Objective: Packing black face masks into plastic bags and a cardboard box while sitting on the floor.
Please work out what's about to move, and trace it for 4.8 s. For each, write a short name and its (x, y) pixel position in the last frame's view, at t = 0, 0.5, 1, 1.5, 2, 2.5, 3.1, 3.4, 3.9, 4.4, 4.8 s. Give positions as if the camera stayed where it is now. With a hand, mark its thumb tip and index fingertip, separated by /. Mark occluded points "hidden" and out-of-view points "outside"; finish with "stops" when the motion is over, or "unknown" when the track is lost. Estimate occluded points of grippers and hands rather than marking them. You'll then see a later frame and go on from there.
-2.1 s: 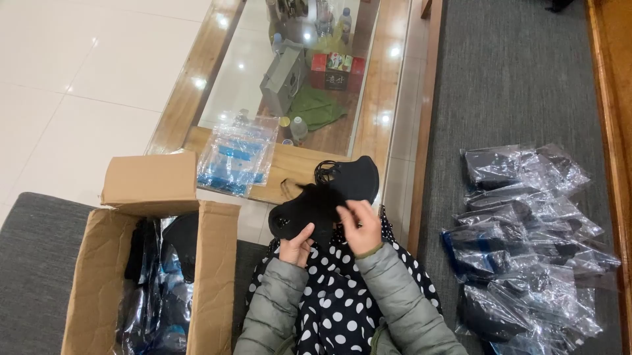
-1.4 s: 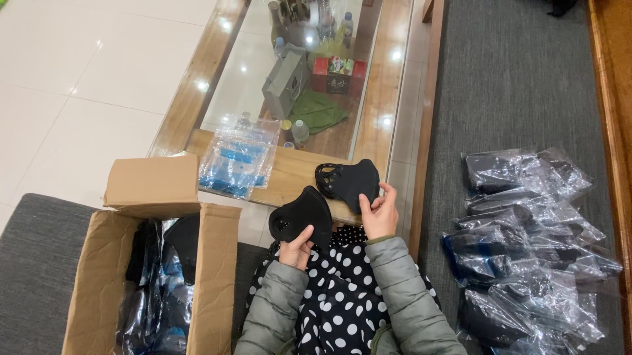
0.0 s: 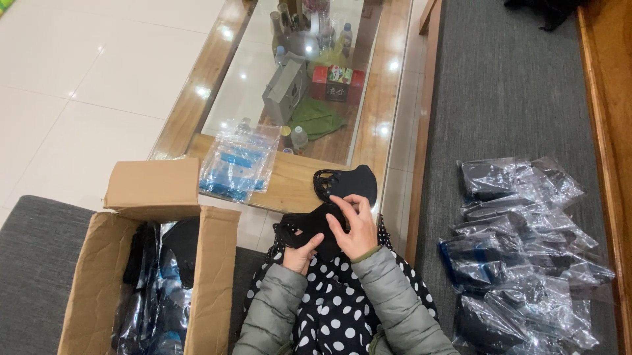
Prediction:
bunch of black face masks: (309, 230) (308, 229) (302, 225) (300, 225) (299, 221) (300, 222) (302, 224) (303, 224) (308, 230) (304, 227) (301, 226)
black face mask: hidden hidden (315, 214) (331, 194) (352, 188) stops
left hand: (325, 234)/(313, 227) (327, 234)/(315, 230) (318, 232)/(307, 221) (310, 228)/(300, 216) (306, 228)/(298, 217) (307, 232)/(298, 218) (307, 230)/(299, 218) (309, 229)/(298, 218) (329, 232)/(317, 226) (320, 231)/(309, 225) (318, 232)/(305, 219)
right hand: (328, 215)/(331, 197) (325, 222)/(324, 218) (325, 230)/(325, 222) (345, 208)/(350, 202) (366, 199)/(373, 192) (356, 204)/(368, 191) (354, 205)/(367, 191) (358, 206)/(366, 193) (326, 220)/(328, 200) (320, 229)/(322, 223) (326, 225)/(328, 218)

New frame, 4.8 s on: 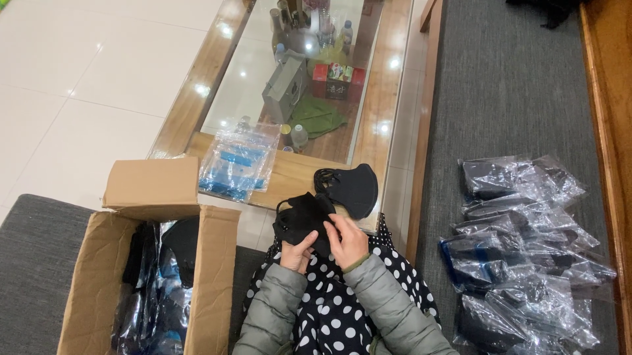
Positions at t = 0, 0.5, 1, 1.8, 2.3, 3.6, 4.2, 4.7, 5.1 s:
black face mask: (311, 212) (350, 187) (351, 187) (351, 189) (352, 187) (352, 187) hidden hidden hidden
black face mask: hidden hidden hidden hidden hidden (308, 218) (351, 188) stops
left hand: (318, 231)/(306, 219) (306, 228)/(297, 216) (309, 228)/(299, 215) (311, 229)/(302, 218) (325, 231)/(313, 219) (316, 233)/(304, 218) (304, 227)/(293, 215) stops
right hand: (326, 224)/(328, 218) (364, 201)/(365, 200) (360, 201)/(379, 190) (356, 206)/(367, 193) (329, 217)/(332, 199) (326, 225)/(321, 220) (367, 199)/(370, 197) (356, 203)/(369, 192) (354, 205)/(364, 193)

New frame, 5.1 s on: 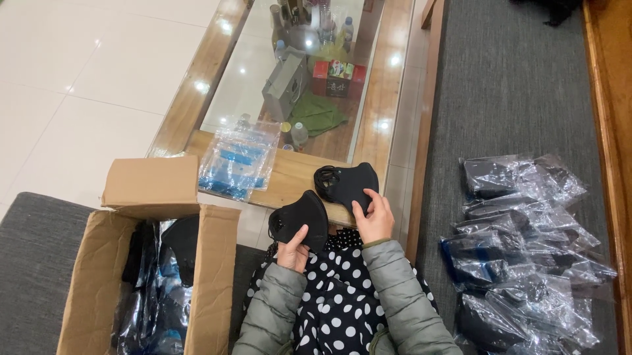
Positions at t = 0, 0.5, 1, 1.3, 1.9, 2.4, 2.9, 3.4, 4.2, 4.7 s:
black face mask: hidden hidden hidden hidden (310, 214) (351, 186) stops
left hand: (305, 228)/(298, 214) (313, 227)/(303, 216) (324, 231)/(313, 229) (311, 226)/(304, 222) (312, 229)/(303, 218) (307, 226)/(297, 213) (307, 229)/(297, 215) (305, 232)/(302, 220) (316, 236)/(312, 221) (310, 234)/(306, 223)
right hand: (355, 203)/(365, 191) (337, 212)/(340, 197) (325, 221)/(322, 216) (319, 229)/(317, 222) (329, 221)/(326, 217) (367, 198)/(370, 198) (362, 202)/(373, 193) (359, 203)/(365, 193) (329, 217)/(331, 199) (318, 229)/(317, 220)

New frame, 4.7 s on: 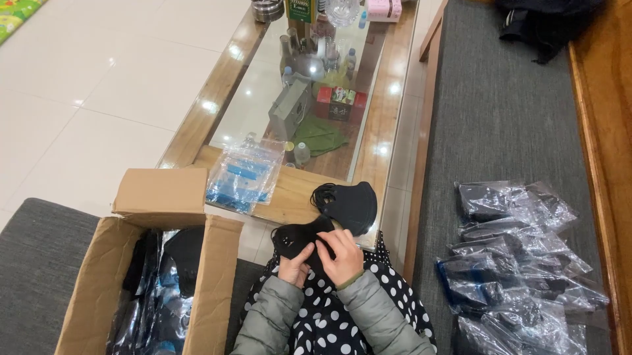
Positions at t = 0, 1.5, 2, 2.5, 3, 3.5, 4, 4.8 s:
black face mask: hidden hidden hidden hidden hidden hidden (306, 231) (349, 203)
left hand: (310, 248)/(306, 237) (307, 239)/(298, 226) (305, 241)/(297, 228) (306, 240)/(298, 229) (317, 248)/(301, 231) (313, 243)/(300, 231) (311, 244)/(298, 230) (302, 239)/(294, 228)
right hand: (320, 243)/(319, 235) (353, 220)/(368, 205) (349, 221)/(362, 206) (353, 220)/(364, 206) (326, 233)/(327, 219) (314, 245)/(317, 239) (326, 241)/(321, 235) (364, 217)/(372, 208)

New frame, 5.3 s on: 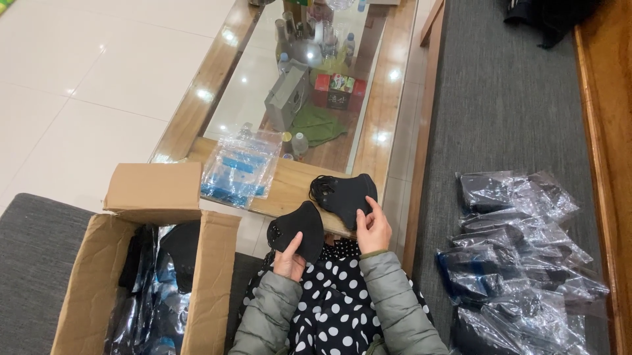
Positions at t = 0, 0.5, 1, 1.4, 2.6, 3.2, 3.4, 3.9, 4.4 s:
black face mask: hidden hidden hidden hidden (307, 223) (317, 217) (346, 195) stops
left hand: (301, 232)/(295, 222) (300, 234)/(292, 223) (307, 240)/(297, 225) (313, 245)/(302, 228) (309, 240)/(302, 232) (311, 240)/(300, 226) (306, 238)/(293, 224) stops
right hand: (360, 212)/(367, 200) (360, 214)/(368, 199) (321, 238)/(329, 215) (327, 229)/(334, 208) (315, 240)/(316, 232) (338, 223)/(338, 217) (360, 210)/(364, 208) (363, 211)/(370, 206) (362, 212)/(366, 202)

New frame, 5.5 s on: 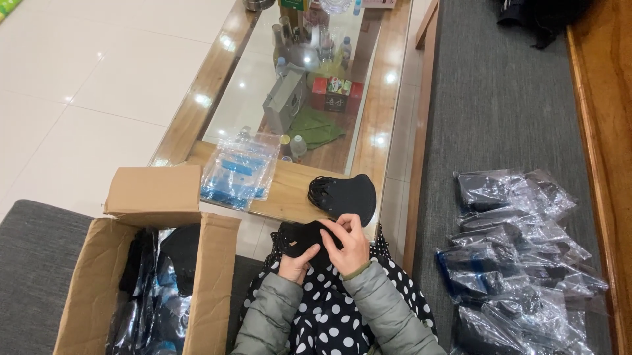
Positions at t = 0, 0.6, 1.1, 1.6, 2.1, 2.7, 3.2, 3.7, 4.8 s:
black face mask: hidden (304, 226) (304, 228) (345, 197) (350, 196) (349, 195) (349, 203) stops
left hand: (323, 246)/(312, 236) (307, 239)/(297, 228) (309, 242)/(295, 228) (303, 237)/(291, 223) (302, 237)/(290, 223) (303, 238)/(291, 224) (309, 247)/(299, 233) (317, 260)/(314, 250) (315, 250)/(303, 239)
right hand: (322, 230)/(320, 220) (314, 244)/(313, 238) (328, 235)/(321, 229) (361, 214)/(365, 210) (362, 212)/(374, 204) (358, 217)/(362, 207) (320, 241)/(325, 215) (325, 241)/(326, 220) (319, 249)/(318, 242)

